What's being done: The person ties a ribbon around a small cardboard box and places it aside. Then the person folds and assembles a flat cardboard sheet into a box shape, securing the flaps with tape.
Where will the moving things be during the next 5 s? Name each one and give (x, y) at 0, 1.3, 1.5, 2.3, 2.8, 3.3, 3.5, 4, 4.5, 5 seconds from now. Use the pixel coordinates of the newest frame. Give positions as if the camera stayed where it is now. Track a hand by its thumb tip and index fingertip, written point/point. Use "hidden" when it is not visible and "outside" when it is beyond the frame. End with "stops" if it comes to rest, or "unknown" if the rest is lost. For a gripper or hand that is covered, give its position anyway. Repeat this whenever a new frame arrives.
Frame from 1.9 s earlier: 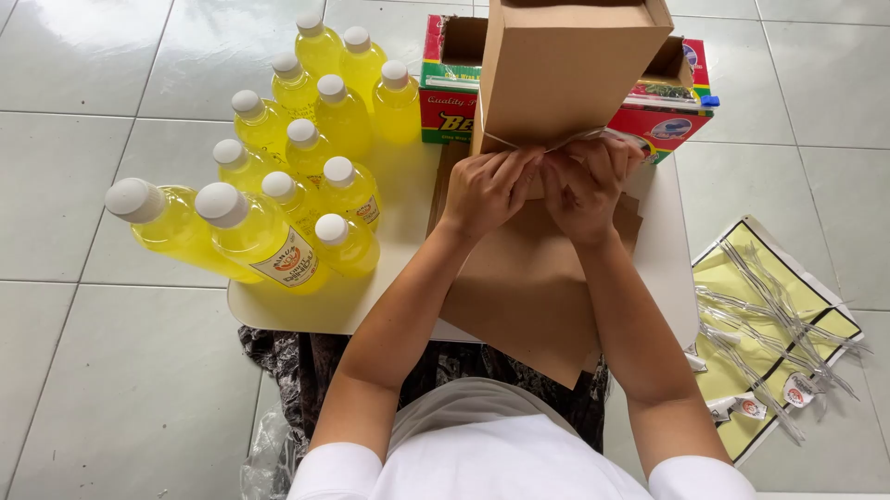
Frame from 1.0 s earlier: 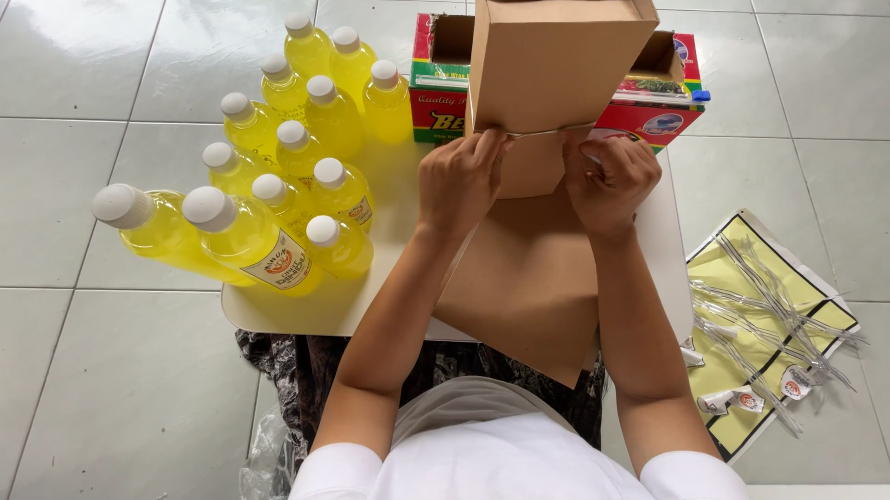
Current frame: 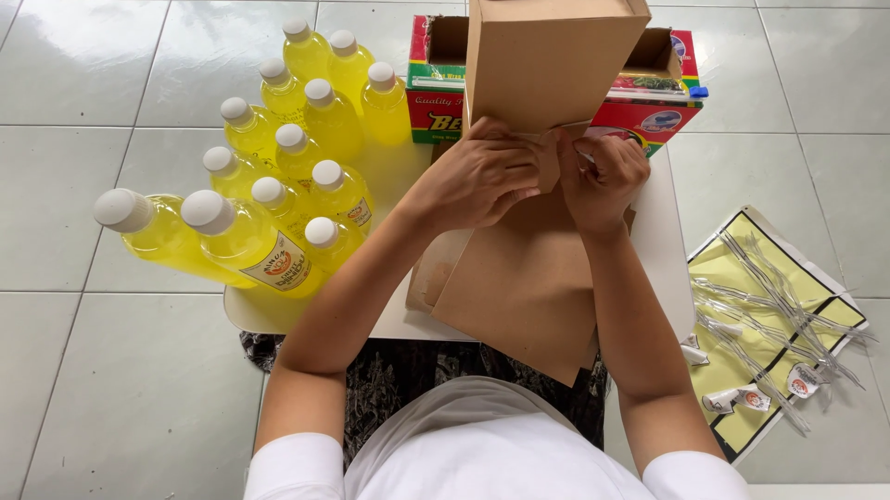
silver ribbon with bow: (545, 132) (564, 137) (564, 136) (560, 142) (548, 151) (547, 157) (546, 152) (545, 138) stops
left hand: (540, 184)/(519, 191) (537, 129)/(553, 134) (536, 125)/(549, 135) (544, 125)/(540, 140) (538, 139)/(542, 146) (542, 136)/(544, 152) (545, 123)/(541, 140) (542, 149)/(541, 151) (538, 157)/(534, 161) (530, 162)/(544, 154)
right hand: (563, 125)/(576, 150) (593, 132)/(575, 140) (599, 128)/(581, 139) (550, 139)/(551, 133) (549, 140)/(546, 142) (547, 136)/(543, 135) (548, 142)/(547, 124) (554, 136)/(552, 99) (549, 134)/(539, 131) (563, 137)/(563, 137)

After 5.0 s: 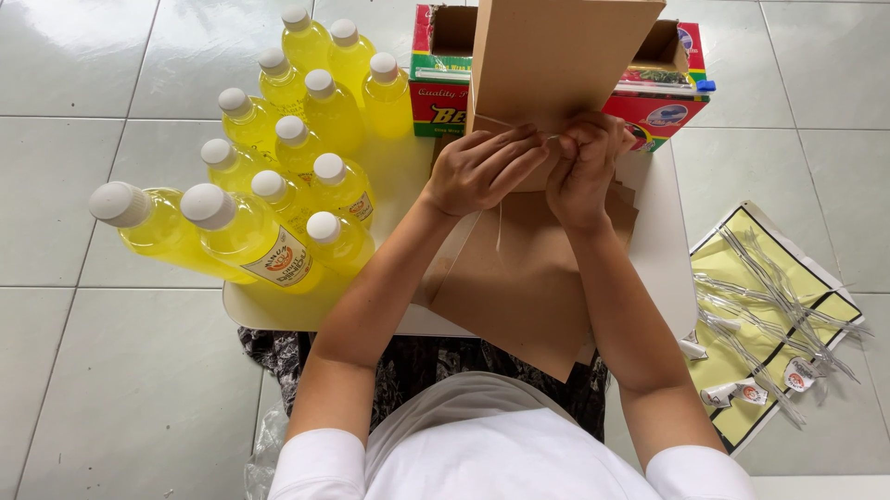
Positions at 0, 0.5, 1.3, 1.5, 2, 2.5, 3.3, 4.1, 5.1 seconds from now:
left hand: (531, 160)/(546, 152) (514, 145)/(529, 145) (514, 146)/(521, 135) (509, 147)/(515, 140) (498, 147)/(486, 164) (543, 155)/(542, 165) (534, 153)/(547, 155) (532, 142)/(544, 138) (521, 143)/(527, 158)
right hand: (564, 135)/(564, 135) (572, 135)/(578, 135) (560, 139)/(554, 135) (573, 134)/(562, 139) (576, 130)/(574, 123) (579, 141)/(564, 141) (566, 143)/(544, 117) (561, 144)/(551, 148) (530, 147)/(527, 152)

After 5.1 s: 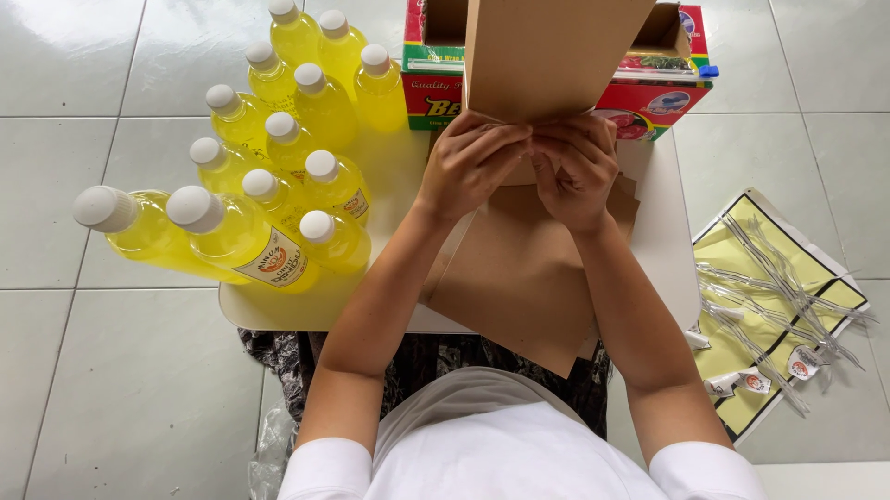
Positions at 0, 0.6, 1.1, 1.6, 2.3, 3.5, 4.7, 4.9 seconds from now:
left hand: (518, 135)/(525, 151) (517, 143)/(528, 147) (517, 145)/(519, 147) (510, 145)/(523, 146) (513, 150)/(528, 143) (506, 135)/(520, 132) (497, 130)/(496, 123) (500, 132)/(491, 129)
right hand: (529, 139)/(526, 145) (535, 145)/(528, 133) (544, 142)/(534, 132) (534, 145)/(527, 148) (541, 138)/(538, 141) (558, 127)/(549, 131) (582, 116)/(582, 123) (576, 121)/(576, 120)

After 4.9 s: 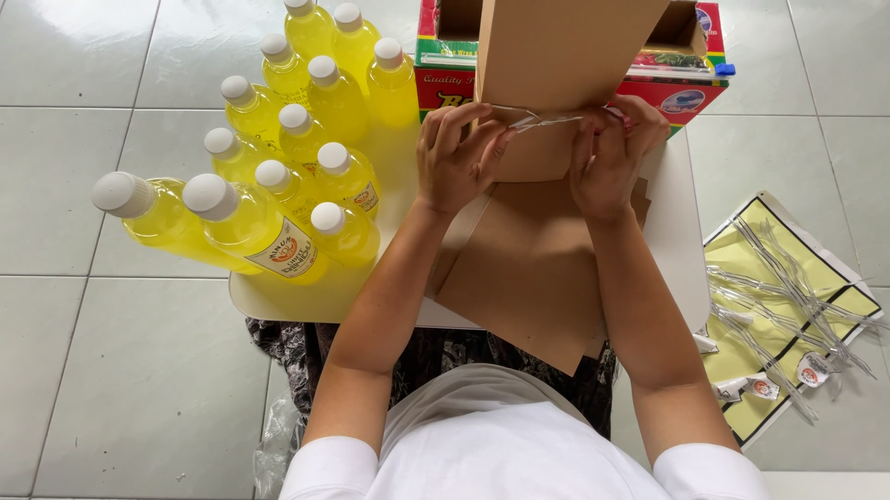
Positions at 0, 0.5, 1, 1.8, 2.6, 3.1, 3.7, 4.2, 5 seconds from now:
small brown cardboard box: (559, 74) (555, 75) (552, 78) (608, 150) (572, 214) (561, 211) stops
silver ribbon with bow: (538, 119) (543, 117) (542, 118) (560, 97) (579, 195) (564, 207) (560, 211) (562, 205) (563, 203)
left hand: (508, 129)/(499, 125) (477, 134)/(458, 89) (490, 155)/(478, 96) (510, 186)/(501, 131) (492, 169)/(522, 157) (473, 153)/(503, 123) (520, 209)/(528, 205) (496, 212)/(493, 207) (486, 197)/(472, 186)
right hand: (586, 118)/(585, 117) (616, 120)/(633, 88) (589, 116)/(615, 76) (734, 168)/(682, 173) (685, 210)/(616, 198) (654, 211)/(644, 174) (603, 237)/(591, 214) (651, 213)/(630, 194) (690, 203)/(653, 185)

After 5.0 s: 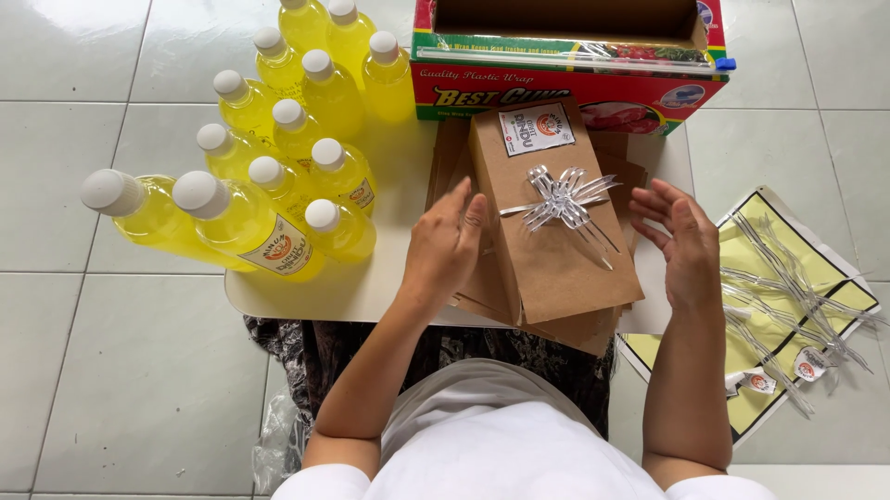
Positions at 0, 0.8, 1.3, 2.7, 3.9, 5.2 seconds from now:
left hand: (480, 194)/(467, 182) (478, 198)/(468, 196) (507, 194)/(465, 156) (526, 190)/(501, 107) (507, 171)/(494, 122) (510, 201)/(519, 119)
right hand: (686, 199)/(650, 181) (623, 186)/(593, 193) (624, 167)/(592, 199) (594, 159)/(542, 113) (596, 152)/(565, 114) (579, 166)/(541, 100)

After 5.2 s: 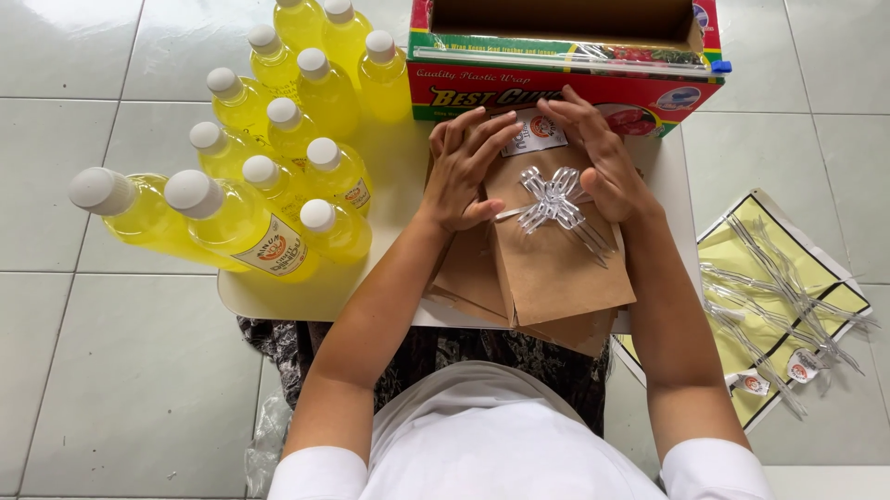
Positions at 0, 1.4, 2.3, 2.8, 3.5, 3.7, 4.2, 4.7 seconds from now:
small brown cardboard box: (552, 215) (547, 215) (537, 225) (537, 230) (528, 232) stops
silver ribbon with bow: (552, 200) (553, 203) (543, 220) (547, 223) (541, 228) (537, 225) (540, 216) (540, 216)
left hand: (511, 207)/(521, 124) (473, 209)/(484, 209) (496, 214)/(482, 219) (496, 237)/(474, 216) (492, 236)/(472, 214) (499, 242)/(468, 205) (461, 271)/(448, 223) (299, 236)/(203, 241)
right hand: (581, 173)/(543, 106) (602, 184)/(584, 200) (575, 189)/(574, 205) (583, 205)/(576, 216) (573, 222)/(576, 227) (557, 208)/(566, 214) (596, 181)/(587, 182) (489, 219)/(487, 178)

